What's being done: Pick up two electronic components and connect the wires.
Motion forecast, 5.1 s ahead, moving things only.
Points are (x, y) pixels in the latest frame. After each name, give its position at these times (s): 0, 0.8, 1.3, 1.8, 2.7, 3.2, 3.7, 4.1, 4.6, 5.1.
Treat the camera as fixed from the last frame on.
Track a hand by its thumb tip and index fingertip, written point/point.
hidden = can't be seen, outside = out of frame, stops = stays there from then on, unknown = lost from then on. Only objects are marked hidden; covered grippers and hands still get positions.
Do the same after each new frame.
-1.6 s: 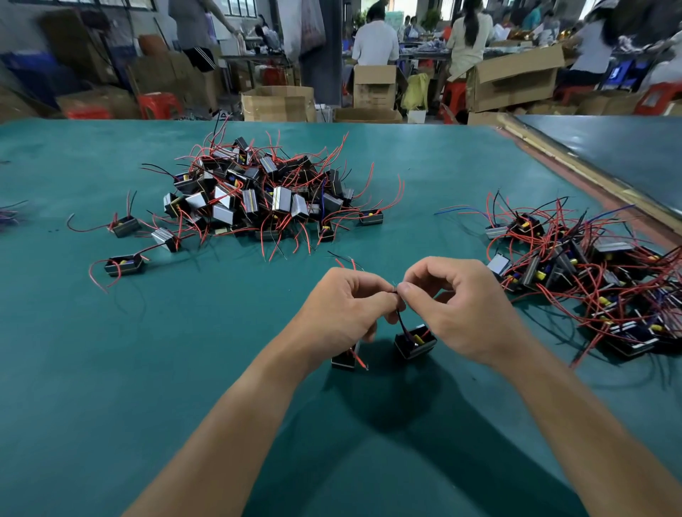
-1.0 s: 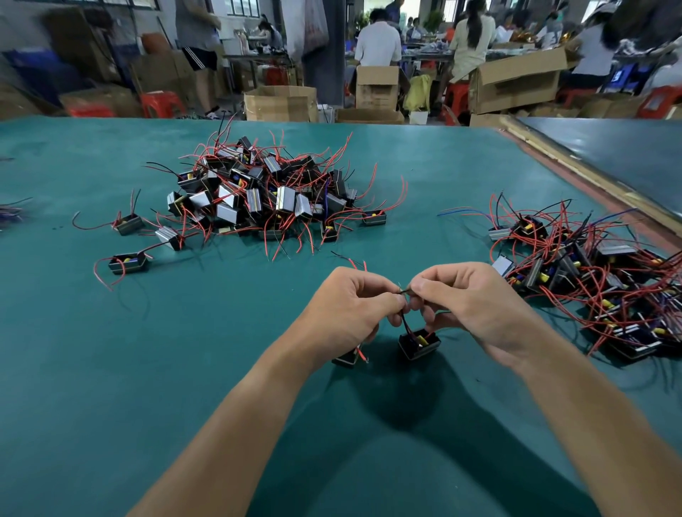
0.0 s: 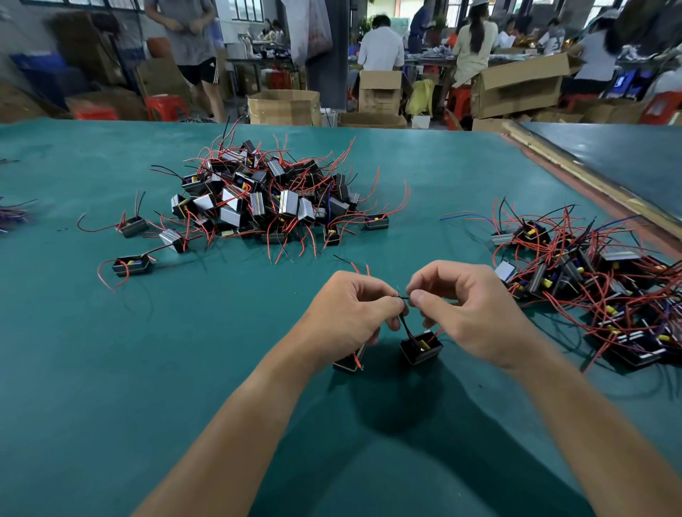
black electronic module with red and black wires: (421, 348) (421, 349) (421, 349) (423, 349) (422, 348) (430, 352) (430, 352) (428, 353) (427, 354) (431, 358)
right hand: (411, 293)/(410, 301) (403, 295)/(408, 301) (405, 307)/(406, 303) (403, 305)/(407, 306) (408, 297)/(413, 304) (412, 294)/(417, 301) (415, 304)/(417, 311) (410, 304)/(413, 314) (402, 306)/(396, 299) (405, 312)/(411, 325)

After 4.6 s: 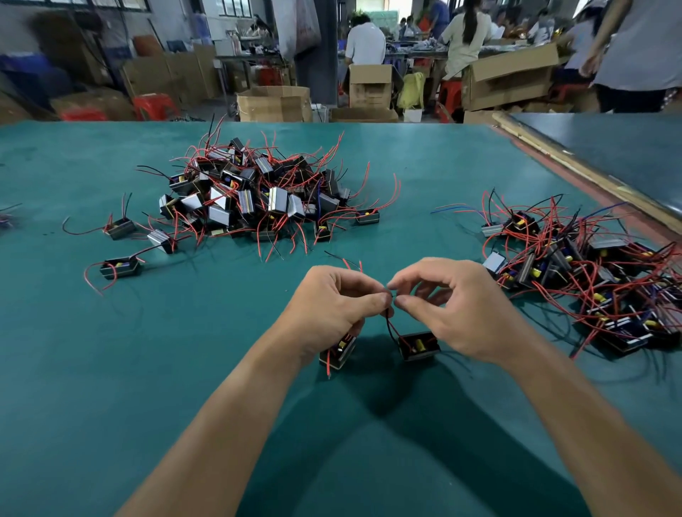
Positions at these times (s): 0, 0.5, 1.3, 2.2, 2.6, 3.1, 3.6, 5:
black electronic module with red and black wires: (419, 346) (423, 350) (410, 359) (407, 368) (404, 366) (405, 365) (405, 367) (387, 382)
left hand: (386, 298)/(390, 301) (393, 308)/(395, 313) (385, 297)/(389, 305) (387, 298)/(391, 309) (384, 297)/(391, 298) (392, 302)/(394, 300) (387, 298)/(392, 306) (391, 310)/(394, 315)
right hand: (393, 298)/(386, 292) (397, 305)/(403, 318) (395, 301)/(392, 302) (396, 300)/(399, 304) (392, 290)/(390, 295) (391, 302)/(394, 317) stops

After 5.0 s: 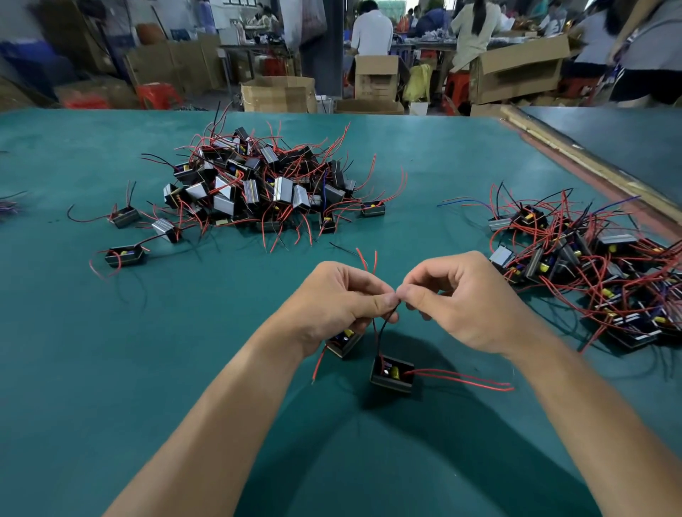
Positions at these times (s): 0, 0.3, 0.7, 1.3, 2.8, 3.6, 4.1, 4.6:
black electronic module with red and black wires: (392, 373) (392, 373) (379, 376) (375, 373) (381, 373) (379, 374) (375, 369) (381, 359)
left hand: (398, 301)/(400, 306) (398, 299)/(402, 309) (392, 298)/(396, 307) (404, 300)/(408, 312) (400, 291)/(403, 301) (394, 291)/(399, 301) (383, 276)/(386, 284) (374, 267)/(380, 269)
right hand: (396, 290)/(403, 305) (397, 288)/(403, 304) (401, 295)/(397, 290) (406, 299)/(419, 312) (400, 296)/(412, 301) (399, 295)/(406, 306) (414, 285)/(398, 294) (404, 291)/(395, 294)

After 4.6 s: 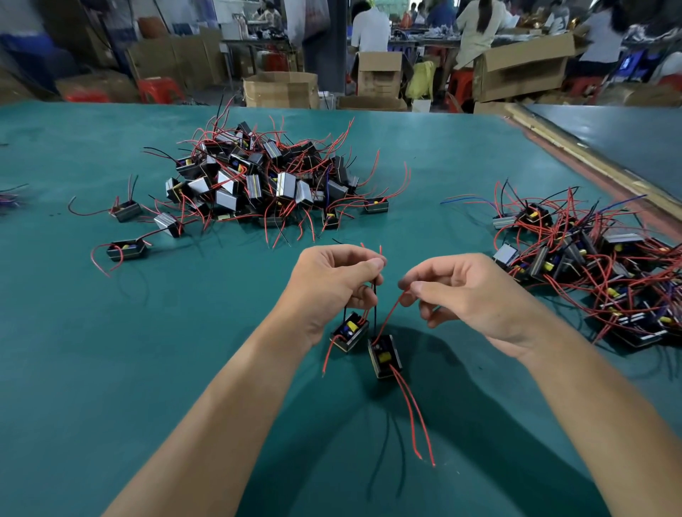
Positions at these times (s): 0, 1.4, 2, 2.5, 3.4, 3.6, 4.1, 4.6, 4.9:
black electronic module with red and black wires: (350, 332) (348, 333) (351, 336) (364, 349) stops
black electronic module with red and black wires: (385, 356) (401, 363) (414, 357) stops
left hand: (379, 264)/(385, 266) (387, 271)/(387, 271) (341, 354)/(374, 350) (390, 287)/(401, 295) (395, 290)/(405, 291) (395, 292)/(403, 295) (393, 296)/(400, 302) stops
right hand: (409, 288)/(400, 291) (401, 284)/(397, 294) (416, 275)/(411, 283) (414, 269)/(413, 277) (409, 273)/(410, 277) (411, 273)/(413, 284) (412, 279)/(415, 293) stops

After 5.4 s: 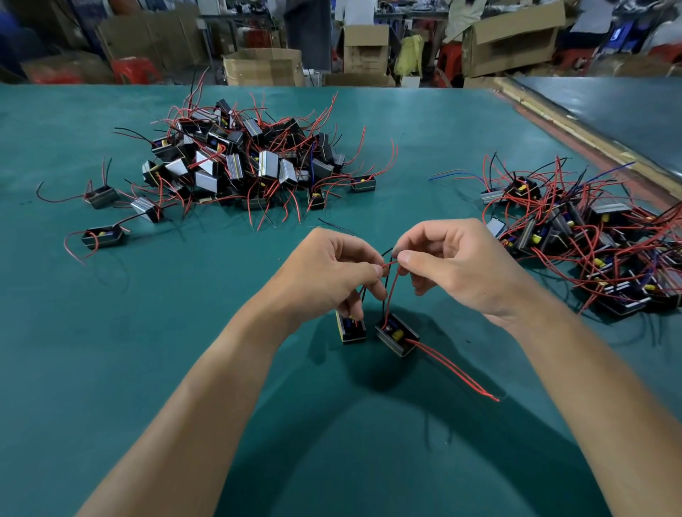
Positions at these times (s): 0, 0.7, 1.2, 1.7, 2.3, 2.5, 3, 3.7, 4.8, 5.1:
black electronic module with red and black wires: (397, 335) (401, 333) (401, 335) (401, 336) (398, 334) (398, 334) (399, 334) (397, 338) (398, 349) (399, 348)
left hand: (375, 272)/(382, 278) (373, 271)/(383, 275) (371, 272)/(383, 277) (393, 270)/(391, 281) (390, 275)/(387, 288) (391, 268)/(390, 284) (390, 262)/(389, 276) (381, 261)/(384, 284) (388, 274)/(391, 294) (391, 273)/(394, 292)

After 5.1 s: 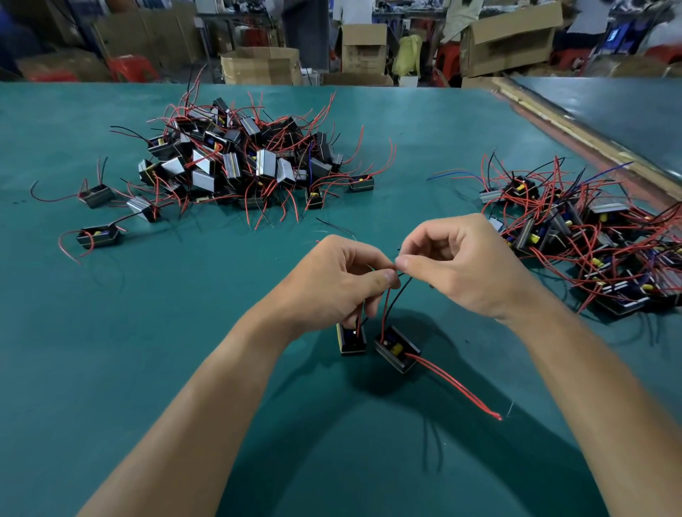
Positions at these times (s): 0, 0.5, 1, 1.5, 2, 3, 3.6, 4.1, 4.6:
black electronic module with red and black wires: (397, 350) (398, 350) (399, 350) (398, 349) (397, 350) (394, 351) (393, 350) (391, 340) (394, 330)
thin blue wire: hidden hidden hidden hidden (406, 247) (405, 248) hidden hidden (435, 242)
left hand: (389, 274)/(393, 293) (388, 271)/(390, 291) (388, 273)/(386, 292) (392, 272)/(394, 291) (397, 273)/(402, 289) (397, 276)/(401, 291) (393, 273)/(396, 289) (387, 252)/(387, 265) (377, 244)/(383, 254)
right hand: (393, 262)/(402, 269) (395, 261)/(390, 257) (395, 266)/(389, 268) (397, 264)/(399, 276) (400, 272)/(409, 284) (403, 274)/(407, 282) (400, 266)/(402, 276) (409, 263)/(400, 268) (379, 297)/(389, 291)

